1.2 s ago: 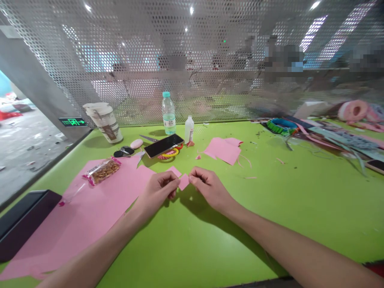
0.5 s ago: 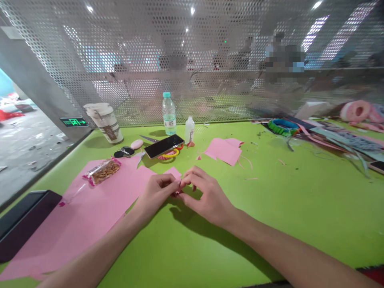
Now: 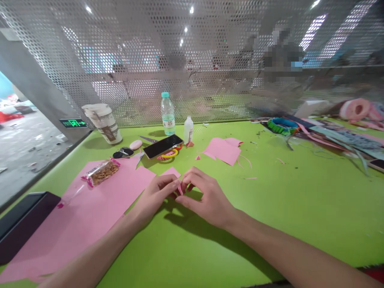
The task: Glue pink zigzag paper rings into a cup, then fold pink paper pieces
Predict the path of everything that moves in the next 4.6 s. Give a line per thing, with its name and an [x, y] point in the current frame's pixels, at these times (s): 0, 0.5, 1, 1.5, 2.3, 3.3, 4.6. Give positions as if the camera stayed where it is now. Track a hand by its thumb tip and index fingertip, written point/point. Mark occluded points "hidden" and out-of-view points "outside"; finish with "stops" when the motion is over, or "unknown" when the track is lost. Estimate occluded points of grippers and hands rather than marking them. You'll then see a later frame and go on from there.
small pink paper square: [180, 189] [180, 190] [182, 187] [180, 189] [171, 191] [176, 196] [177, 195]
left hand: [183, 180]/[180, 195] [184, 189]/[180, 195] [184, 185]/[183, 192] [180, 187]/[179, 193] [179, 182]/[176, 190] [183, 186]/[180, 194] [181, 187]/[180, 195]
right hand: [175, 198]/[181, 195] [180, 189]/[183, 190] [186, 180]/[187, 180] [184, 182]/[185, 178] [179, 191]/[175, 192] [180, 189]/[181, 187] [180, 188]/[182, 185]

